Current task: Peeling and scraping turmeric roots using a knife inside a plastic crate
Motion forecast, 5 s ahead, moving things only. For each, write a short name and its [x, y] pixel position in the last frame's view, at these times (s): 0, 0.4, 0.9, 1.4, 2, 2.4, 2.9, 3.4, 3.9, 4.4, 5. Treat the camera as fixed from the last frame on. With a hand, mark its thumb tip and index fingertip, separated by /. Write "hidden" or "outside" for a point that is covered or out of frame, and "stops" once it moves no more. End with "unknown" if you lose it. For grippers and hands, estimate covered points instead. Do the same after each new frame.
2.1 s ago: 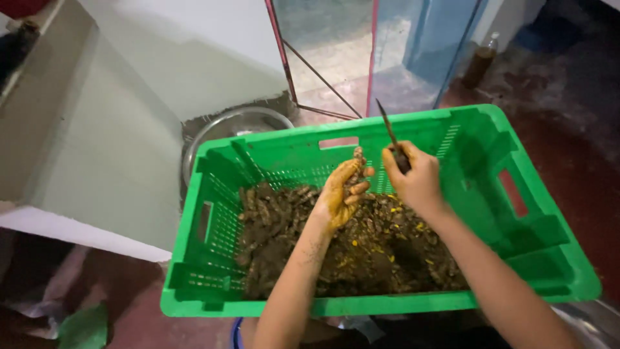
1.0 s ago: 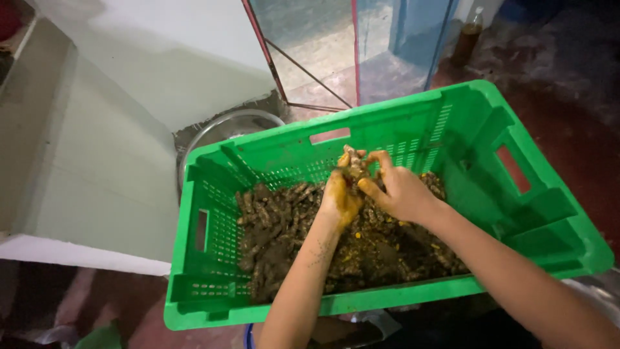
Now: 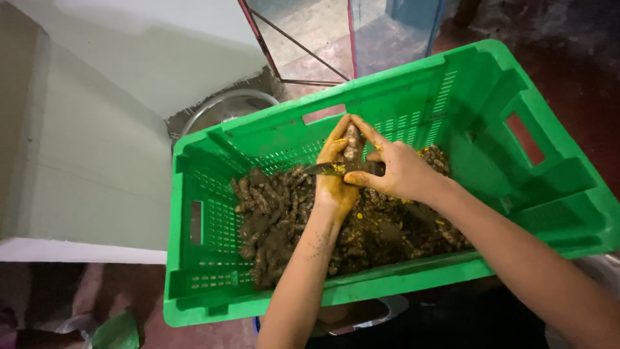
dark-handled knife: [345, 169] [345, 171] [349, 151] [345, 176] [353, 171] [353, 170] [350, 171] [357, 138] [393, 127] [353, 144] [370, 126]
finger-shaped turmeric root: [353, 148] [347, 149] [349, 168] [347, 154] [357, 152] [358, 155] [359, 161] [357, 169] [366, 165] [349, 151] [352, 153]
left hand: [347, 143]/[347, 117] [340, 139]/[334, 117] [336, 137]/[346, 123] [340, 136]/[342, 122] [352, 136]/[359, 133] [353, 140]/[360, 142] [359, 138]/[368, 142] [333, 147]/[350, 146] [358, 133]/[364, 126] [344, 134]/[350, 116] [356, 135]/[343, 114]
right hand: [345, 180]/[350, 112] [345, 181]/[343, 113] [354, 164]/[350, 132] [350, 187]/[351, 118] [358, 188]/[355, 121] [359, 186]/[358, 123] [354, 180]/[354, 130] [358, 149]/[353, 138] [384, 119]/[370, 111] [362, 159]/[356, 148] [369, 143]/[369, 133]

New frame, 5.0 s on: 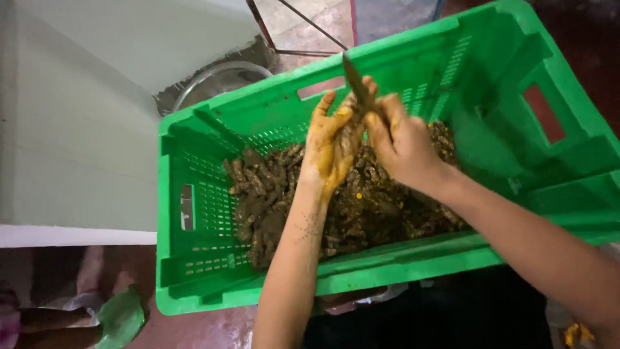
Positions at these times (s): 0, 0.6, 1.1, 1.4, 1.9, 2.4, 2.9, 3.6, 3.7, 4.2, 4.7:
dark-handled knife: [368, 101] [354, 123] [374, 90] [389, 81] [355, 104] [338, 149] [327, 146] [326, 158] [327, 157] [333, 145] [339, 132]
finger-shaped turmeric root: [349, 131] [334, 126] [355, 137] [364, 134] [356, 122] [338, 120] [330, 120] [331, 132] [333, 130] [331, 134] [340, 136]
left hand: [353, 111]/[339, 87] [327, 112]/[333, 85] [343, 117]/[358, 91] [349, 116]/[364, 82] [351, 109]/[360, 86] [330, 107]/[348, 82] [322, 112]/[336, 82] [325, 105]/[334, 90] [325, 105]/[335, 89] [323, 106]/[331, 91] [331, 109]/[337, 94]
right hand: [367, 120]/[367, 108] [364, 138]/[362, 128] [360, 115]/[373, 104] [365, 109]/[378, 105] [370, 121]/[378, 98] [346, 158]/[362, 148] [340, 156]/[353, 141] [338, 163]/[352, 149] [338, 164]/[351, 146] [344, 152]/[348, 129] [350, 140]/[357, 118]

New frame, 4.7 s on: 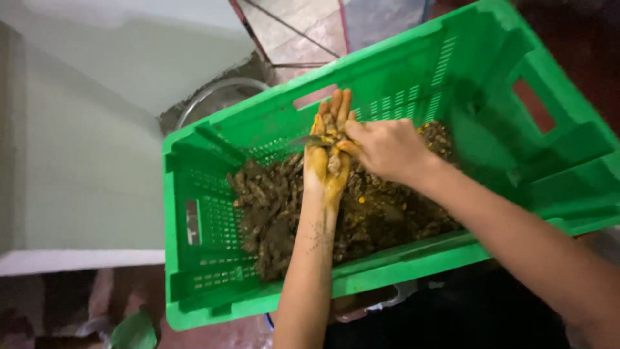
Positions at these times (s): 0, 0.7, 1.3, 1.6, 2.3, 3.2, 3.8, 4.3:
dark-handled knife: [330, 140] [329, 134] [337, 122] [357, 100] [331, 144] [334, 138] [337, 138] [339, 123]
finger-shaped turmeric root: [332, 143] [332, 145] [330, 135] [347, 125] [330, 125] [342, 129] [347, 131] [352, 134]
left hand: [322, 118]/[326, 104] [319, 124]/[326, 108] [318, 111]/[314, 106] [348, 110]/[341, 92] [321, 114]/[328, 86] [335, 115]/[337, 93] [339, 119]/[341, 99] [346, 122]/[345, 105]
right hand: [341, 146]/[347, 124] [341, 139]/[351, 129] [334, 158]/[344, 137] [345, 139]/[353, 120] [338, 151]/[356, 112] [341, 148]/[360, 124] [343, 148]/[363, 133] [342, 128]/[358, 114]

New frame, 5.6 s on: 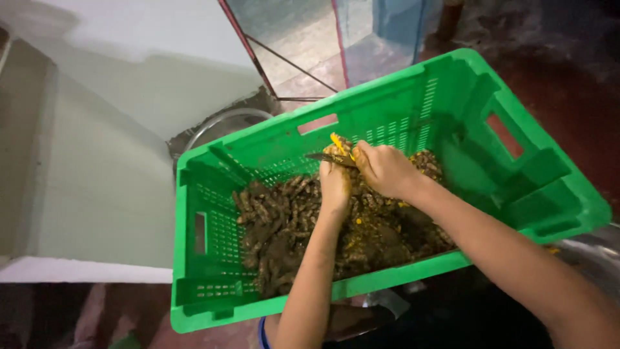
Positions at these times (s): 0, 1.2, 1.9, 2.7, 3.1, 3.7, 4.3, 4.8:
dark-handled knife: [346, 161] [353, 147] [354, 160] [352, 154] [351, 146] [353, 152] [360, 156] [366, 147]
finger-shaped turmeric root: [342, 151] [348, 150] [347, 147] [342, 143] [344, 148] [352, 151] [362, 155] [365, 161]
left hand: [340, 149]/[351, 146] [338, 153]/[347, 156] [339, 147]/[344, 149] [335, 150]/[341, 144] [338, 150]/[338, 142] [348, 159]/[354, 157] [361, 162]/[361, 163] [368, 163]/[360, 161]
right hand: [356, 157]/[361, 155] [364, 143]/[374, 150] [370, 153]/[374, 156] [366, 147]/[371, 148] [366, 141]/[375, 149] [367, 146]/[376, 151] [374, 149]/[379, 151] [379, 135]/[390, 147]

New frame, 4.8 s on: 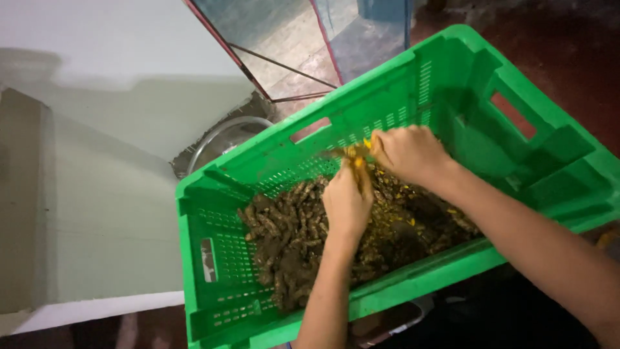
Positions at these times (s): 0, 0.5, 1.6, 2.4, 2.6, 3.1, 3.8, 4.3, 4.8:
dark-handled knife: [359, 150] [358, 146] [339, 171] [340, 178] [344, 158] [345, 164] [361, 132] [348, 142] [354, 139]
finger-shaped turmeric root: [359, 166] [352, 162] [338, 159] [338, 162] [339, 163] [341, 163] [336, 159] [337, 168] [335, 163]
left hand: [363, 168]/[354, 166] [356, 168]/[344, 163] [337, 174]/[351, 182] [331, 166]/[337, 168] [328, 166]/[328, 163] [330, 155]/[338, 166] [314, 153]/[338, 158] [317, 164]/[335, 180] [310, 158]/[337, 173]
right hand: [371, 137]/[385, 146] [370, 137]/[386, 146] [354, 162]/[357, 153] [353, 166]/[363, 169] [357, 148]/[366, 149] [354, 157]/[369, 164] [383, 142]/[383, 144] [361, 141]/[370, 152] [369, 133]/[379, 154]

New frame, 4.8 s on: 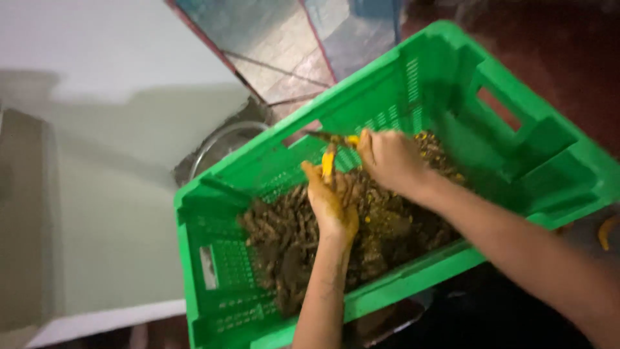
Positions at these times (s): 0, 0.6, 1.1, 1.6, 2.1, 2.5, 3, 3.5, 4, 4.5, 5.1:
dark-handled knife: [347, 142] [328, 177] [346, 126] [331, 175] [355, 121] [333, 167] [340, 145] [342, 162] [362, 141] [353, 140] [343, 164]
finger-shaped turmeric root: [328, 166] [331, 157] [340, 168] [334, 160] [330, 165] [328, 160] [335, 163] [343, 164] [345, 159] [344, 158] [340, 162]
left hand: [304, 162]/[330, 176] [313, 155]/[324, 149] [323, 171]/[346, 186] [328, 169]/[326, 161] [313, 170]/[324, 170] [321, 161]/[333, 174] [326, 161]/[334, 177] [341, 156]/[330, 149] [342, 161]/[353, 160] [343, 163]/[345, 157] [337, 165]/[346, 171]
right hand: [361, 136]/[373, 156] [345, 167]/[344, 160] [364, 129]/[372, 128] [345, 165]/[349, 159] [373, 120]/[382, 125] [347, 155]/[353, 154] [358, 138]/[368, 140] [354, 153]/[364, 154] [376, 127]/[391, 156] [367, 130]/[386, 147] [359, 154]/[363, 148]

